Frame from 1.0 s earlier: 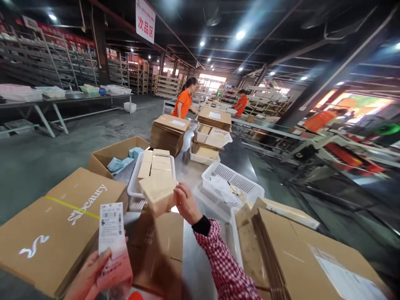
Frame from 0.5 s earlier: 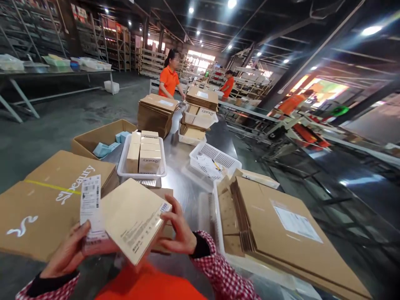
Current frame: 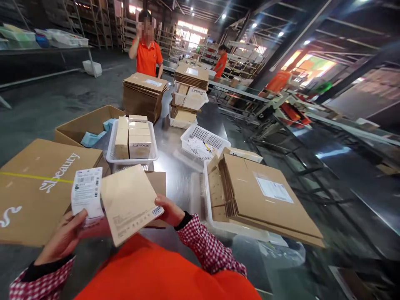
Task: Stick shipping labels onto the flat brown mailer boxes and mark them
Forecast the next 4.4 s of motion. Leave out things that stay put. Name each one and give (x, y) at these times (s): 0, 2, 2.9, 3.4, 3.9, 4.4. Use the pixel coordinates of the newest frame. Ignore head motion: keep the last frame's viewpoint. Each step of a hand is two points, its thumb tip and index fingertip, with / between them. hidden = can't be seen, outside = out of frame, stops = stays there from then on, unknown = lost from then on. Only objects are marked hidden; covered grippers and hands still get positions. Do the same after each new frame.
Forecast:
small beige product box: (130, 203) (130, 143) (138, 146) stops
white printed shipping label: (87, 194) (98, 220) (106, 237) (147, 204) (125, 227) (128, 215)
left hand: (89, 210)/(92, 203) (98, 230)/(107, 234) (111, 240)/(113, 242) (99, 243)/(104, 238) unknown
right hand: (155, 201)/(146, 197) (117, 143)/(119, 139) (107, 241)/(107, 237) (152, 202)/(150, 205) (138, 215)/(135, 224) (134, 204)/(135, 210)

